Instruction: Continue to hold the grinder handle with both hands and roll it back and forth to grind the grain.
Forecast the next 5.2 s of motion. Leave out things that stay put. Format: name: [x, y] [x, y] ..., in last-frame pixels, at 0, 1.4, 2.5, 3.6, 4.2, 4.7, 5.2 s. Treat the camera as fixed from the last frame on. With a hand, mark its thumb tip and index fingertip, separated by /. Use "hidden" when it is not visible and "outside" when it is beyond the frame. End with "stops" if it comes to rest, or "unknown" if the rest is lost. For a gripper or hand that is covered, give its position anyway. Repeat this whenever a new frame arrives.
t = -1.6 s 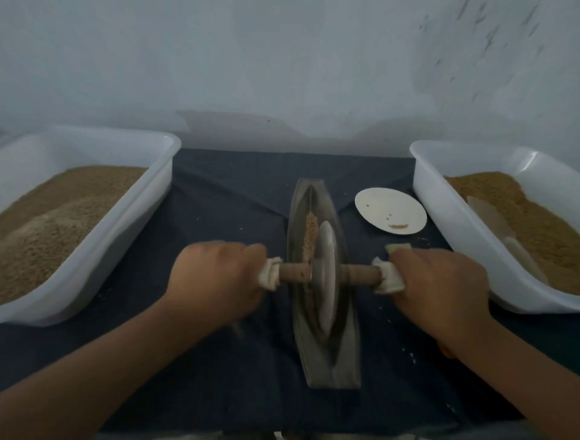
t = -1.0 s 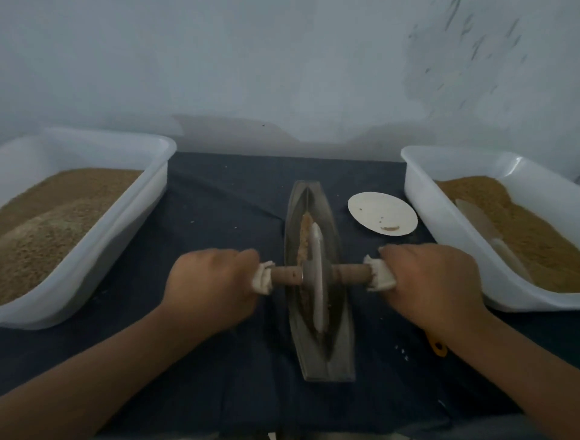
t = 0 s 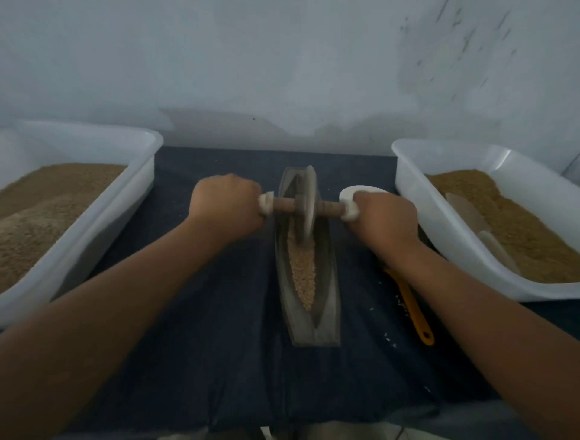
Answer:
metal grinding wheel with wooden handles: [308, 207] [307, 270] [308, 241] [302, 209] [304, 202] [301, 203] [303, 226]
left hand: [263, 207]/[243, 209] [242, 269]/[222, 279] [253, 240]/[235, 248] [259, 207]/[242, 215] [265, 195]/[244, 204] [257, 203]/[242, 211] [252, 229]/[236, 236]
right hand: [343, 200]/[359, 218] [362, 260]/[381, 266] [357, 231]/[373, 242] [339, 202]/[360, 215] [338, 195]/[355, 211] [340, 197]/[356, 208] [346, 215]/[366, 227]

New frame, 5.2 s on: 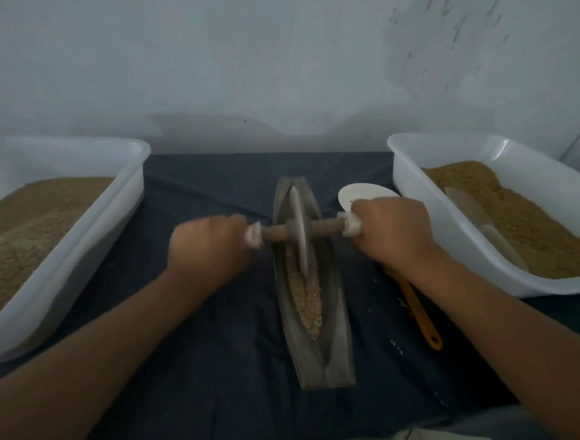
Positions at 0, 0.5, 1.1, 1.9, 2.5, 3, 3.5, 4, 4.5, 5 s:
metal grinding wheel with wooden handles: [300, 230] [304, 275] [312, 263] [298, 211] [295, 210] [303, 245] [313, 267] [306, 258] [306, 214] [306, 204]
left hand: [248, 237]/[231, 245] [243, 283]/[221, 296] [250, 256]/[227, 271] [247, 209]/[235, 217] [252, 211]/[233, 223] [251, 240]/[230, 255] [245, 278]/[228, 282] [245, 274]/[227, 278] [252, 215]/[238, 221] [257, 205]/[242, 207]
right hand: [344, 217]/[365, 228] [364, 263]/[383, 268] [362, 258]/[383, 267] [337, 201]/[356, 212] [343, 205]/[361, 211] [352, 232]/[372, 244] [370, 263]/[386, 268] [366, 247]/[383, 248] [338, 204]/[356, 218] [338, 199]/[354, 216]

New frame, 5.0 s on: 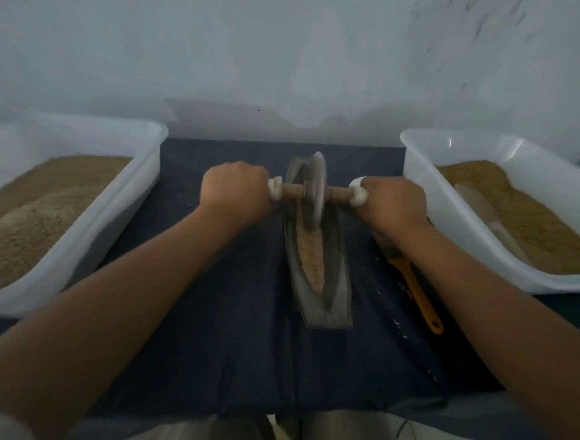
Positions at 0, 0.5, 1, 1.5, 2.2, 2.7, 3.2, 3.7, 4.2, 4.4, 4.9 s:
metal grinding wheel with wooden handles: [316, 192] [314, 206] [314, 231] [324, 263] [318, 231] [314, 254] [314, 250] [312, 231] [309, 204] [315, 256] [316, 245]
left hand: [269, 191]/[254, 192] [261, 209]/[247, 212] [251, 246]/[238, 242] [252, 267]/[235, 267] [257, 236]/[239, 238] [248, 265]/[231, 267] [251, 256]/[233, 260] [253, 241]/[236, 244] [262, 206]/[243, 214] [251, 260]/[231, 266] [251, 251]/[234, 255]
right hand: [348, 189]/[362, 207] [354, 202]/[373, 217] [359, 222]/[380, 232] [371, 259]/[384, 267] [358, 227]/[379, 240] [371, 252]/[390, 255] [366, 244]/[387, 250] [357, 216]/[379, 230] [352, 195]/[369, 204] [367, 247]/[393, 255] [364, 236]/[389, 248]

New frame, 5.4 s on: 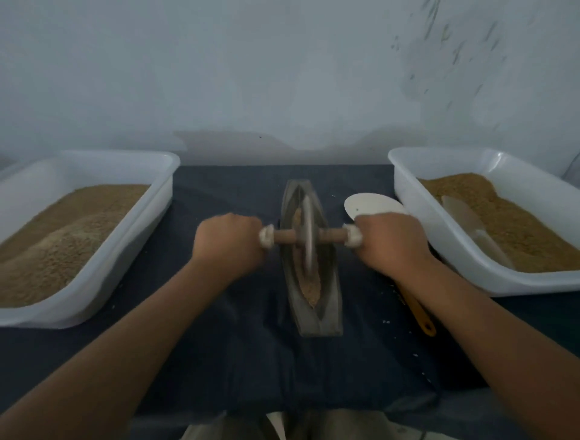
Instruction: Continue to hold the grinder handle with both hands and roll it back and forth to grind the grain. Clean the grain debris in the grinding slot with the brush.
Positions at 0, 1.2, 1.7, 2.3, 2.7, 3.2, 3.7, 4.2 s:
metal grinding wheel with wooden handles: [308, 236] [288, 229] [277, 218] [273, 215] [270, 214] [270, 212] [275, 214] [279, 217]
orange-handled brush: [403, 288] [400, 263] [344, 202] [320, 210] [318, 211] [330, 215] [330, 244] [333, 237]
left hand: [264, 237]/[246, 244] [255, 250]/[244, 264] [257, 248]/[250, 249] [253, 245]/[246, 246] [251, 244]/[244, 245] [251, 243]/[244, 241] [252, 243]/[245, 242] [253, 243]/[248, 245]
right hand: [348, 226]/[362, 240] [401, 276]/[385, 265] [343, 192]/[346, 201] [312, 203]/[317, 209] [311, 204]/[318, 212] [323, 202]/[333, 214] [323, 219]/[334, 239] [328, 206]/[338, 227]

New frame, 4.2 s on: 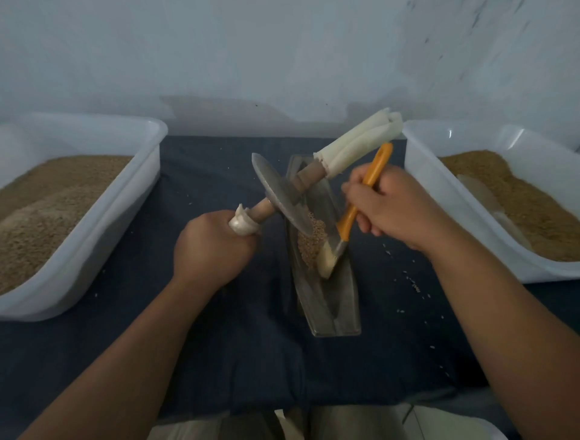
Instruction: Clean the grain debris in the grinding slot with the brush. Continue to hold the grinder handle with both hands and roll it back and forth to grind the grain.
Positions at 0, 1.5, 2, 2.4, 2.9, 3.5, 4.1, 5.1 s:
metal grinding wheel with wooden handles: [283, 194] [297, 212] [313, 220] [311, 195] [318, 213] [314, 220] [321, 223] [307, 209]
orange-handled brush: [349, 219] [409, 262] stops
left hand: [254, 223]/[248, 225] [256, 224]/[240, 248] [267, 223]/[248, 230] [271, 201]/[249, 207] [263, 217]/[246, 219] [261, 228]/[241, 234] [258, 229]/[243, 230] [257, 219]/[242, 226]
right hand: [343, 182]/[353, 207] [440, 281]/[401, 250] [364, 221]/[379, 219] [349, 192]/[363, 200] [358, 219]/[372, 225] [357, 217]/[377, 226] [363, 233]/[378, 236] [354, 205]/[373, 213]

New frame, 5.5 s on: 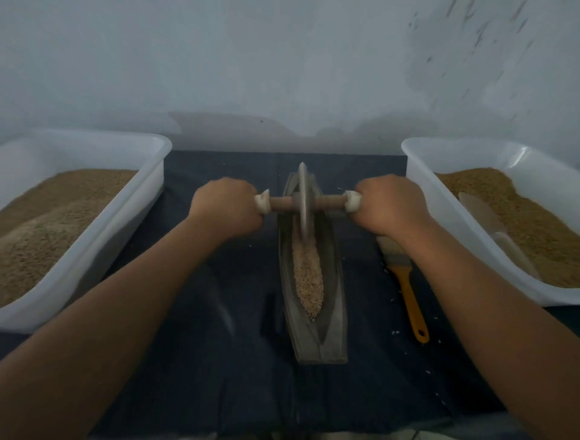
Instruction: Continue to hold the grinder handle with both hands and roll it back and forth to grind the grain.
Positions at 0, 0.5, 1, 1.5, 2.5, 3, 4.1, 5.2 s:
metal grinding wheel with wooden handles: [304, 202] [310, 232] [308, 255] [308, 242] [307, 198] [309, 215] [313, 253] [322, 267]
left hand: [255, 211]/[242, 215] [253, 236]/[237, 239] [251, 261]/[226, 266] [252, 247]/[233, 252] [265, 202]/[249, 211] [259, 217]/[242, 222] [250, 261]/[230, 264] [250, 267]/[234, 261]
right hand: [346, 205]/[364, 213] [358, 236]/[374, 241] [367, 267]/[380, 270] [363, 255]/[375, 256] [350, 198]/[368, 208] [356, 217]/[370, 226] [363, 257]/[378, 258] [368, 271]/[381, 280]

